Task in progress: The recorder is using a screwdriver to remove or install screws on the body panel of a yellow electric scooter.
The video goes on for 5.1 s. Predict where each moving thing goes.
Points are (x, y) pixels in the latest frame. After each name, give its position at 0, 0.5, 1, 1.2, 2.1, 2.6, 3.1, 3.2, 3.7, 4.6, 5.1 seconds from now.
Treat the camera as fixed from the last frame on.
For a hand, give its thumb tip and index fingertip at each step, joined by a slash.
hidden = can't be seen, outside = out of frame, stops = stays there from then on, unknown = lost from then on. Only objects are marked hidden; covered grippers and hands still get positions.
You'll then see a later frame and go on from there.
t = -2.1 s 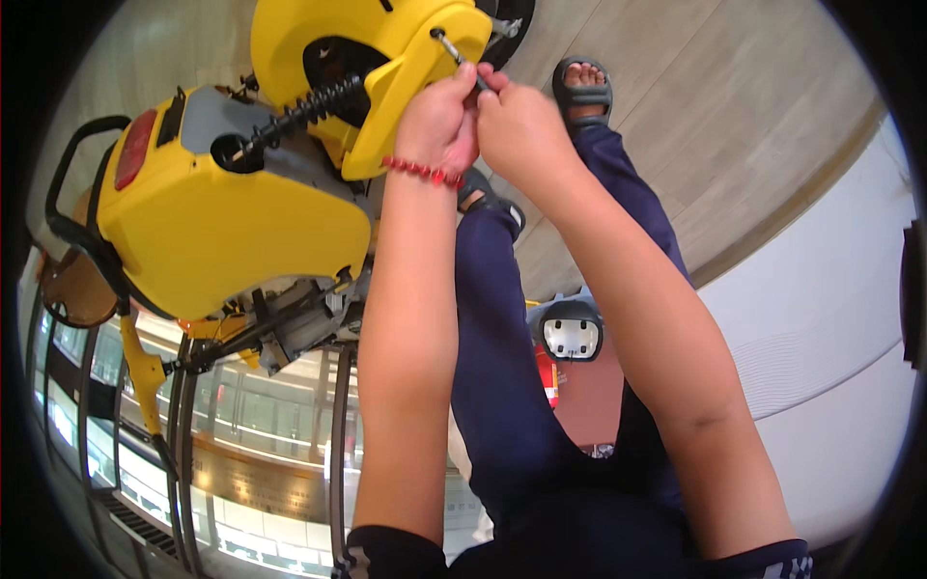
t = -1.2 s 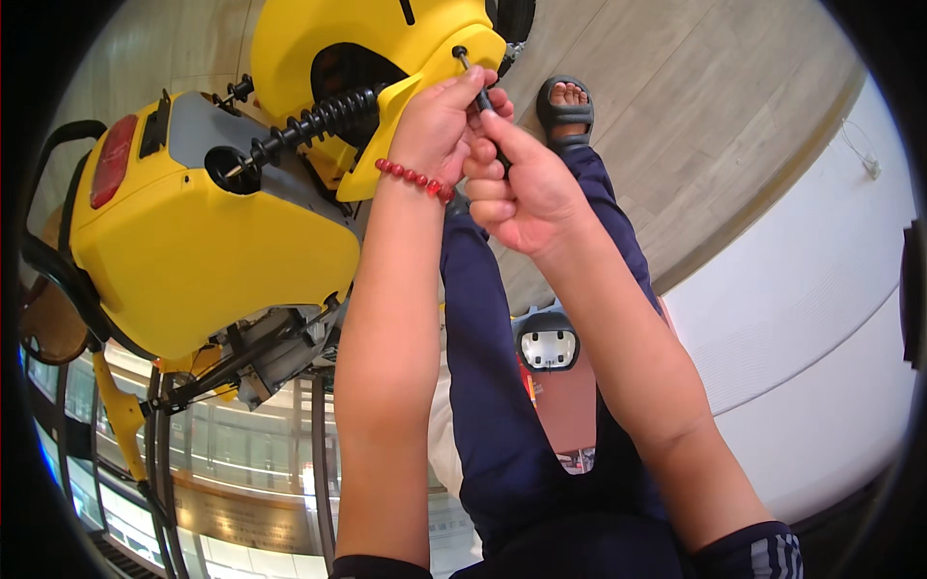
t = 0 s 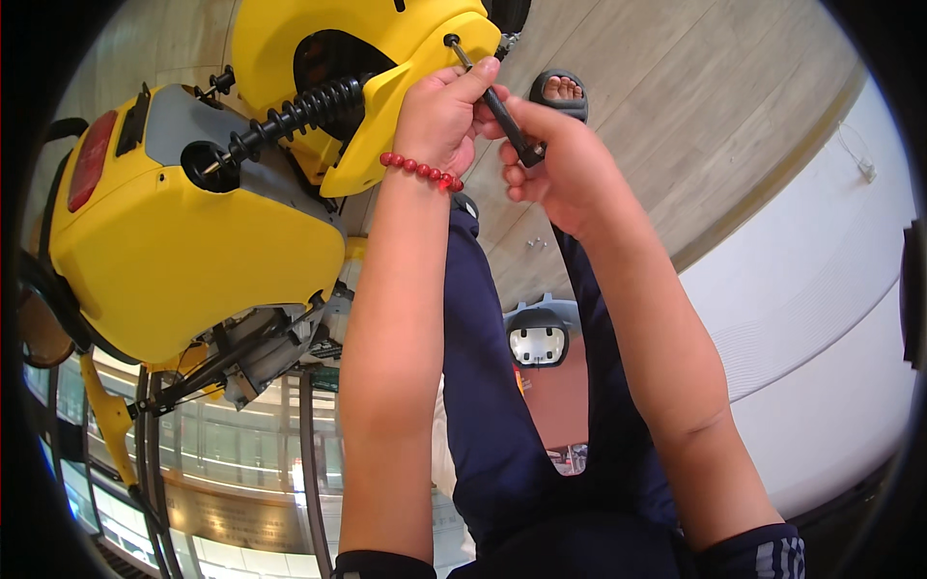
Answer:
black L-handled screwdriver: (497, 106) (510, 80) (503, 90) (505, 95) (494, 98) (496, 95) (492, 91) (499, 99) (491, 107) (508, 90) (537, 92)
left hand: (486, 60)/(492, 76) (480, 52)/(501, 61) (491, 56)/(501, 72) (497, 58)/(504, 75) (483, 58)/(497, 73) (476, 54)/(493, 66) (486, 55)/(498, 72) (485, 55)/(498, 71) (476, 53)/(491, 67) (489, 54)/(502, 74) (438, 53)/(429, 36)
right hand: (513, 108)/(502, 134) (530, 79)/(524, 105) (524, 90)/(510, 118) (524, 97)/(505, 124) (491, 123)/(510, 139) (496, 106)/(500, 127) (501, 104)/(493, 130) (494, 106)/(495, 132) (493, 104)/(497, 139) (528, 93)/(514, 123) (565, 107)/(545, 134)

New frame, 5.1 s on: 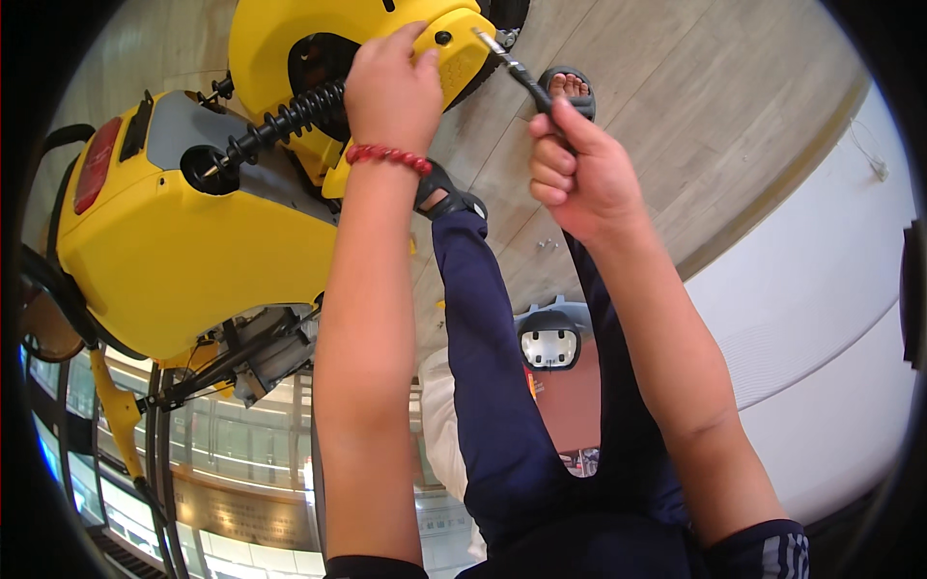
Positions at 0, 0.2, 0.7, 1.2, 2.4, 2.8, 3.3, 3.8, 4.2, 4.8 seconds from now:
black L-handled screwdriver: (532, 87) (575, 101) (542, 91) (500, 80) (492, 85) (485, 83) (485, 96) (497, 91) stops
left hand: (431, 52)/(422, 35) (442, 43)/(435, 32) (432, 39)/(423, 36) (513, 198)/(521, 198) (489, 148)/(515, 139) (495, 97)/(517, 99) (489, 103)/(510, 97) (502, 103)/(517, 96) (509, 98)/(517, 91) (514, 99)/(518, 88)
right hand: (562, 102)/(541, 130) (601, 119)/(582, 143) (566, 117)/(552, 147) (517, 103)/(544, 136) (505, 120)/(527, 136) (512, 135)/(512, 87) (552, 112)/(518, 149) (526, 152)/(526, 133) (519, 163)/(534, 132) (533, 160)/(539, 154)

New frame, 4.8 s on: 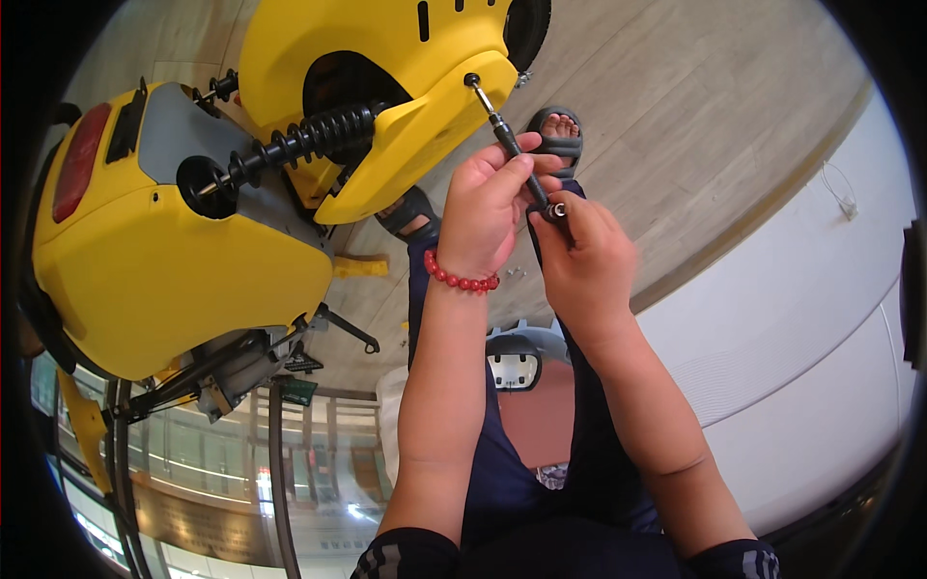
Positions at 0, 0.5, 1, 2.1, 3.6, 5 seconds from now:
right hand: (541, 215)/(548, 211) (531, 216)/(531, 232) (555, 198)/(531, 230) (565, 199)/(547, 212) (556, 197)/(532, 221) (556, 190)/(542, 223)

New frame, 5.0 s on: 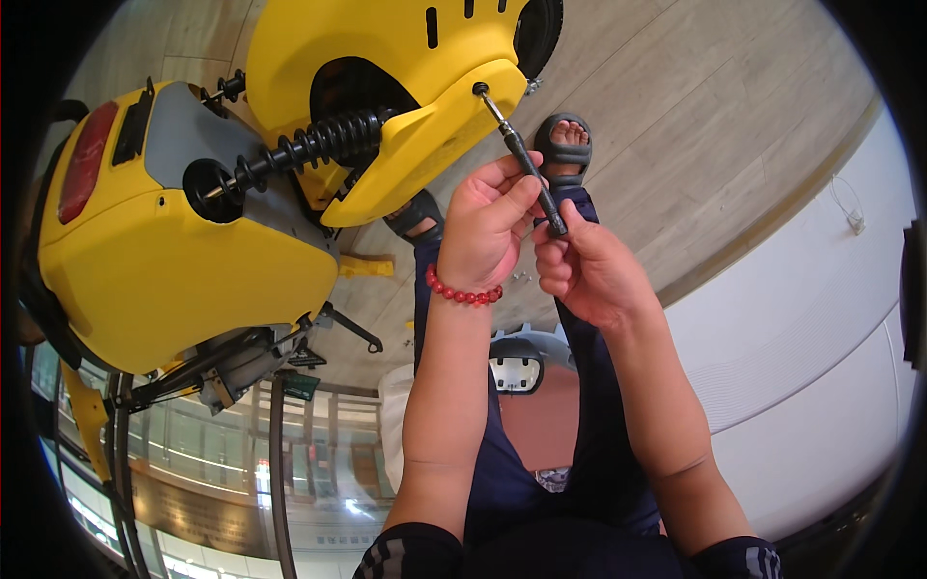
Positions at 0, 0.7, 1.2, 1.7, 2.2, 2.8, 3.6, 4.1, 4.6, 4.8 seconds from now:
black L-handled screwdriver: (521, 155) (501, 183) (483, 187) (483, 193) (406, 187) (452, 183) (729, 323) hidden hidden hidden
left hand: (527, 179)/(535, 158) (514, 215)/(518, 202) (500, 221)/(501, 206) (502, 226)/(503, 211) (433, 199)/(430, 192) (477, 203)/(476, 197) (741, 345)/(732, 349) unknown
right hand: (562, 202)/(546, 234) (489, 62)/(512, 83) (493, 58)/(497, 75) (492, 62)/(497, 73) (498, 50)/(496, 69) (520, 67)/(527, 71) (866, 365)/(855, 297) unknown

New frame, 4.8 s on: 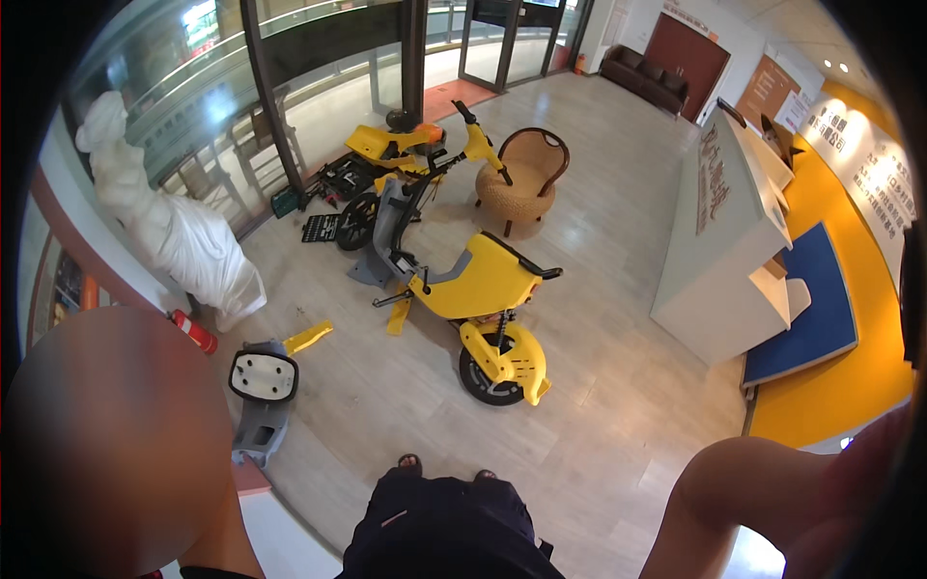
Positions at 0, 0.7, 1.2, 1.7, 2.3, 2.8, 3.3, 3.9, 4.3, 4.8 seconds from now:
black L-handled screwdriver: hidden outside (385, 543) (381, 508) (405, 487) (447, 408) (457, 397) (563, 348) (646, 262) (647, 188)
right hand: (776, 524)/(814, 465) (817, 481)/(827, 442) (766, 372)/(751, 341) (593, 501)/(593, 502) (602, 494)/(599, 495) (618, 496)/(613, 499) (632, 476)/(628, 480) (671, 344)/(664, 347) (666, 271)/(656, 275) (643, 184)/(638, 190)

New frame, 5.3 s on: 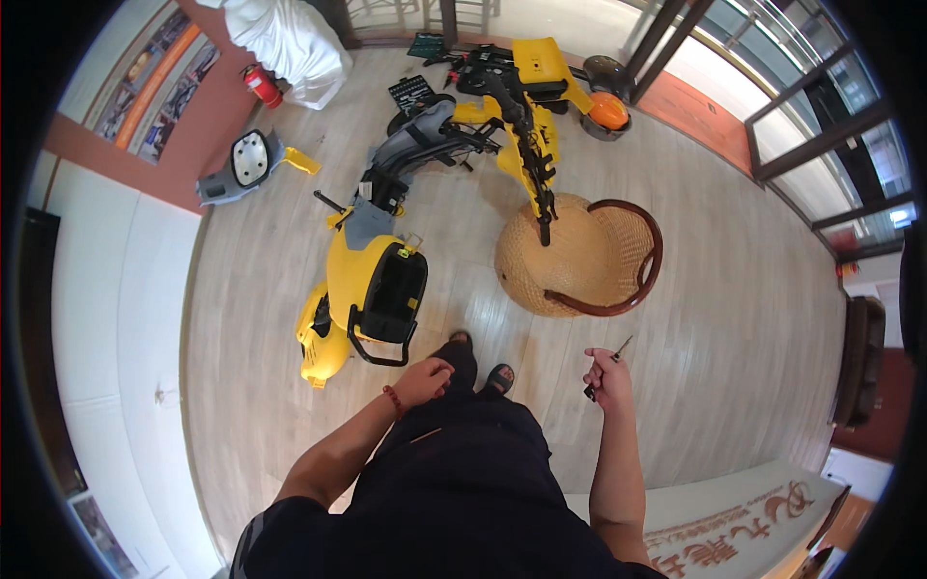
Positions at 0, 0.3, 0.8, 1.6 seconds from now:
black L-handled screwdriver: (608, 365) (596, 324) (592, 272) (585, 273)
left hand: (447, 373)/(450, 374) (441, 329)/(444, 332) (417, 302)/(422, 305) (422, 306)/(426, 308)
right hand: (597, 351)/(588, 351) (595, 300)/(586, 301) (586, 256)/(580, 255) (574, 275)/(580, 280)

